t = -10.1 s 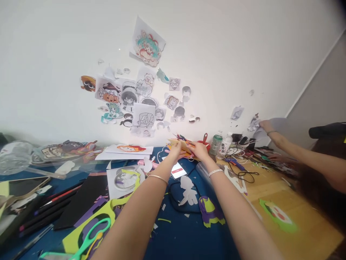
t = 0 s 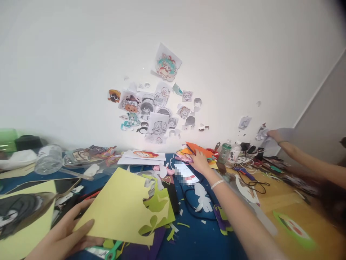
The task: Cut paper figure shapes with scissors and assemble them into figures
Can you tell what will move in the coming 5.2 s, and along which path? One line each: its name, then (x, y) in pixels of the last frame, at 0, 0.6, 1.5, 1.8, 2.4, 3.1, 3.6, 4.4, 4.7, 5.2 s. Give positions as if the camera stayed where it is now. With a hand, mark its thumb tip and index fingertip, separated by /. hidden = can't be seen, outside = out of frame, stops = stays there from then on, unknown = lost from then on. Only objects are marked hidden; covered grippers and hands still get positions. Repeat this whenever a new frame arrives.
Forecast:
pale yellow sheet with cut holes: (119, 208) outside outside outside (167, 228) (188, 233) outside outside outside outside
green scissors: (112, 253) (112, 253) (112, 253) (112, 253) outside outside (105, 250) (110, 249) stops
lime green sheet with cut holes: (161, 206) (161, 206) (161, 206) (161, 206) (161, 206) (161, 206) (161, 206) (147, 212) stops
left hand: (102, 215)/(96, 196) (108, 217)/(108, 203) (125, 239)/(131, 222) (124, 239)/(132, 226) outside/(122, 245) outside/(122, 245) outside/(111, 242) (136, 193)/(143, 194) (131, 194)/(138, 195) (134, 194)/(138, 194)
right hand: (191, 161)/(189, 155) (151, 230)/(145, 221) (160, 215)/(159, 208) (162, 214)/(160, 204) (182, 196)/(178, 191) (199, 196)/(194, 193) (188, 224)/(182, 221) (175, 211)/(172, 209) (172, 211)/(171, 207) (172, 210)/(171, 205)

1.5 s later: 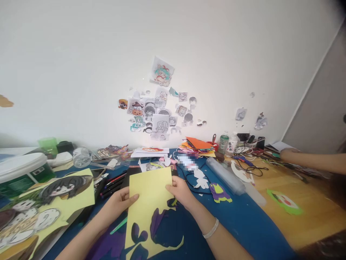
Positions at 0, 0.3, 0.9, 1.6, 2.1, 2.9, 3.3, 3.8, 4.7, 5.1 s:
pale yellow sheet with cut holes: (150, 209) (150, 207) (167, 191) (182, 193) (173, 218) (166, 216) (165, 217) (167, 216) (170, 221) (170, 221)
green scissors: (119, 226) (119, 226) (132, 214) (130, 217) (129, 210) (132, 211) stops
lime green sheet with cut holes: (164, 174) (164, 174) (164, 174) (164, 174) (164, 174) (154, 183) (153, 184) (154, 182) stops
left hand: (141, 194)/(144, 190) (141, 195)/(145, 192) (139, 214)/(139, 206) (134, 232)/(140, 206) (134, 215)/(133, 204) (147, 175)/(152, 176) (143, 176)/(148, 178) (145, 176)/(148, 177) unknown
right hand: (164, 186)/(163, 183) (165, 184)/(164, 180) (180, 175)/(178, 173) (193, 174)/(191, 173) (185, 191)/(181, 190) (177, 187)/(175, 186) (175, 187)/(174, 185) (175, 186)/(174, 183) (171, 172)/(169, 167) (168, 174)/(170, 167)

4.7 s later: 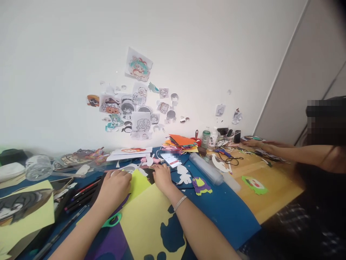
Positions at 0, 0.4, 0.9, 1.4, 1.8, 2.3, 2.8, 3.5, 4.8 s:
lime green sheet with cut holes: (133, 185) (133, 185) (133, 186) (135, 184) (133, 186) (129, 188) (126, 192) (126, 192) (105, 207)
white paper figure cutout: (184, 176) (184, 176) (184, 176) (184, 176) (184, 176) (184, 176) (184, 176) hidden (149, 176)
right hand: (154, 172)/(152, 167) (150, 175)/(152, 168) (152, 174)/(153, 167) (156, 173)/(151, 168) (158, 172)/(152, 169) (162, 171)/(158, 169) (159, 172)/(156, 172) (173, 168)/(174, 165) (150, 171)/(155, 162)

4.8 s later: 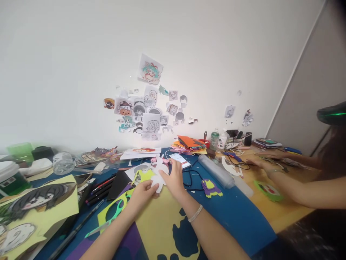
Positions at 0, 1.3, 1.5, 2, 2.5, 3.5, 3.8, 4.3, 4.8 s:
white paper figure cutout: (160, 176) (153, 180) (152, 181) (153, 182) (153, 182) (154, 182) (157, 173) (180, 162) (161, 199)
left hand: (162, 184)/(159, 192) (151, 182)/(148, 190) (151, 182)/(149, 190) (152, 182)/(149, 190) (151, 183)/(149, 191) (151, 182)/(149, 190) (151, 181)/(150, 188) (149, 185)/(154, 186) (144, 200)/(148, 202)
right hand: (161, 170)/(166, 162) (155, 178)/(152, 182) (155, 180)/(152, 183) (156, 180)/(154, 184) (157, 179)/(152, 183) (157, 179)/(154, 182) (168, 171)/(166, 172) (184, 166)/(183, 166) (168, 186)/(164, 182)

